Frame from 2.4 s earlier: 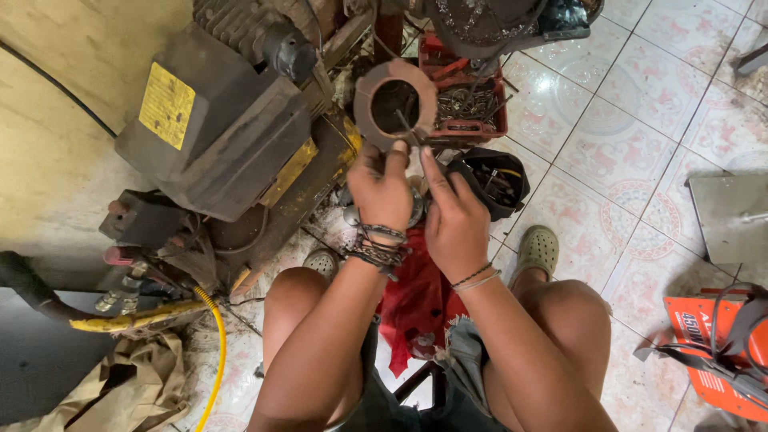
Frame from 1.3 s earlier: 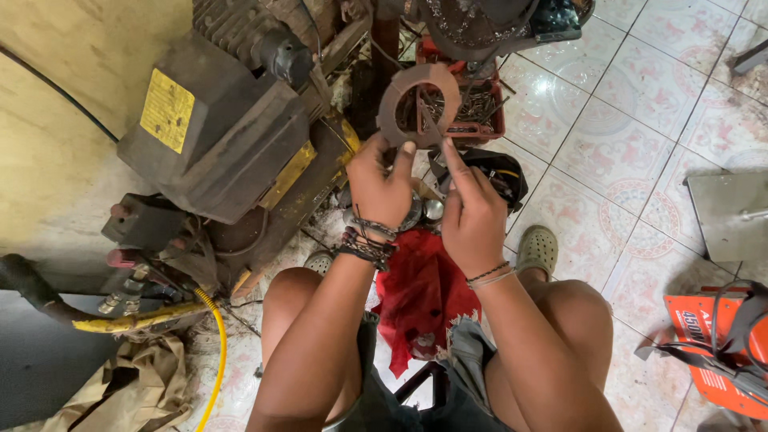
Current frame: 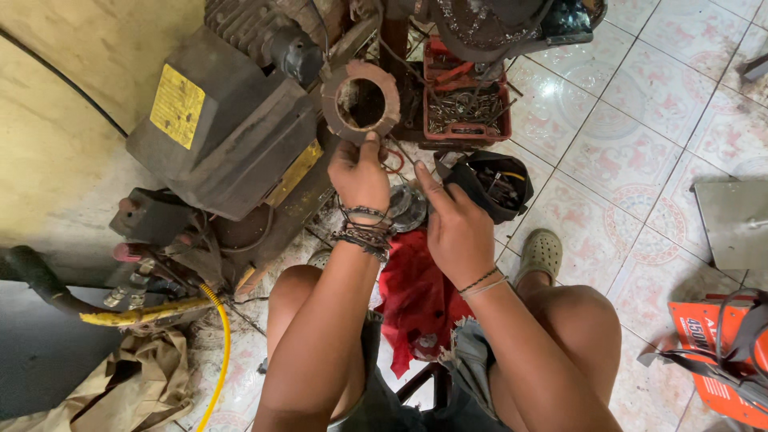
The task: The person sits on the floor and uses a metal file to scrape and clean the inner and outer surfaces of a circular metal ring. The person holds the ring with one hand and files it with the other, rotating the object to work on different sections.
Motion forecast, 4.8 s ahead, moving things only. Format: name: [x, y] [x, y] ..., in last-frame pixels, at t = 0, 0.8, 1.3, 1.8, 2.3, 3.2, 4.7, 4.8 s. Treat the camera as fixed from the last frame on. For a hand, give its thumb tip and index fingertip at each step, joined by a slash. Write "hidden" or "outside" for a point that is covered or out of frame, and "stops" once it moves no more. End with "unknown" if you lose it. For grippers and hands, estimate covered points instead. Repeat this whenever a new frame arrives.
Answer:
flat rusty metal ring: [360, 102] [431, 108] [393, 99] [383, 98] [398, 116] [354, 98] [395, 114] [403, 118]
thin metal file: [408, 156] [450, 137] [435, 144] [422, 150] [413, 143] [418, 154] [419, 150] [424, 150]
left hand: [373, 136]/[379, 142] [415, 141]/[418, 135] [393, 138]/[399, 142] [389, 136]/[399, 142] [401, 150]/[408, 153] [362, 132]/[374, 141] [402, 149]/[404, 153] [405, 149]/[410, 153]
right hand: [442, 205]/[418, 164] [473, 187]/[458, 144] [463, 191]/[446, 146] [456, 199]/[431, 159] [441, 192]/[421, 156] [455, 200]/[430, 164] stops

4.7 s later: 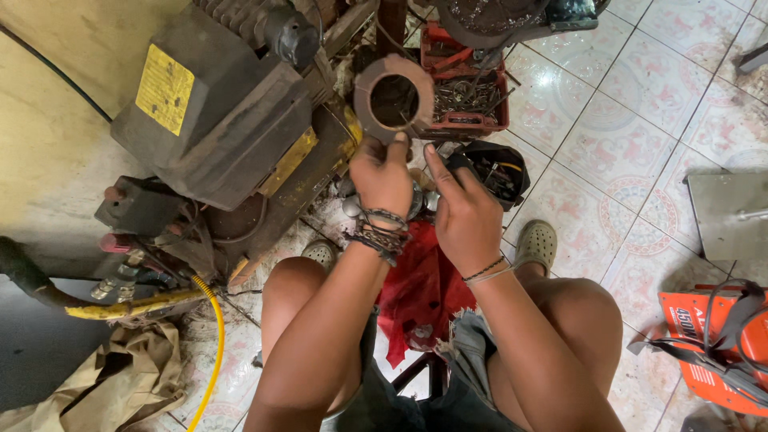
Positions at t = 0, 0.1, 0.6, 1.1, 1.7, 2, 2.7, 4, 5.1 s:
flat rusty metal ring: [394, 100] [402, 103] [384, 99] [387, 84] [443, 105] [439, 105] [428, 102] [440, 114] [386, 79]
thin metal file: [419, 137] [424, 137] [420, 142] [443, 132] [452, 127] [445, 139] [447, 129] [446, 131] [456, 126]
left hand: [400, 136]/[402, 140] [403, 136]/[409, 140] [392, 133]/[397, 142] [384, 125]/[392, 137] [429, 131]/[429, 137] [423, 137]/[427, 144] [423, 129]/[429, 133] [437, 150]/[435, 153] [379, 122]/[386, 132]
right hand: [453, 188]/[427, 149] [455, 186]/[431, 147] [455, 191]/[432, 150] [474, 184]/[456, 141] [471, 177]/[461, 133] [464, 178]/[451, 131] [463, 181]/[455, 137] [462, 170]/[451, 124] [481, 183]/[469, 140]

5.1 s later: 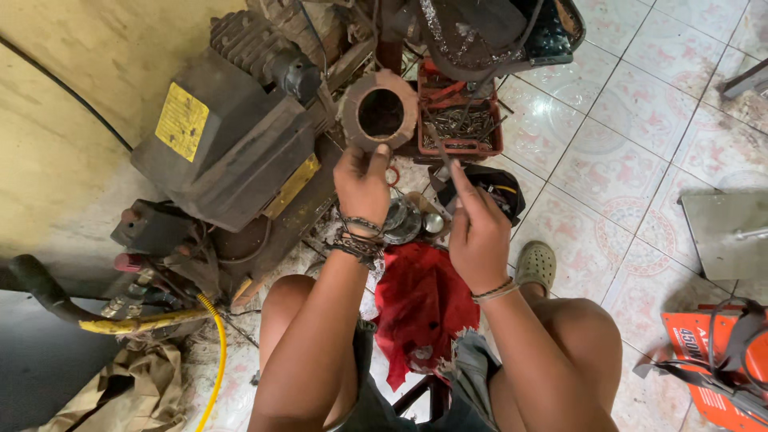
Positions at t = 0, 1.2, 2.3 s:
flat rusty metal ring: [380, 112] [402, 123] [395, 130]
thin metal file: [443, 152] [423, 158] [417, 163]
left hand: [374, 149]/[381, 159] [395, 157]/[401, 160] [399, 161]/[399, 156]
right hand: [468, 204]/[454, 165] [451, 209]/[435, 171] [444, 210]/[427, 173]

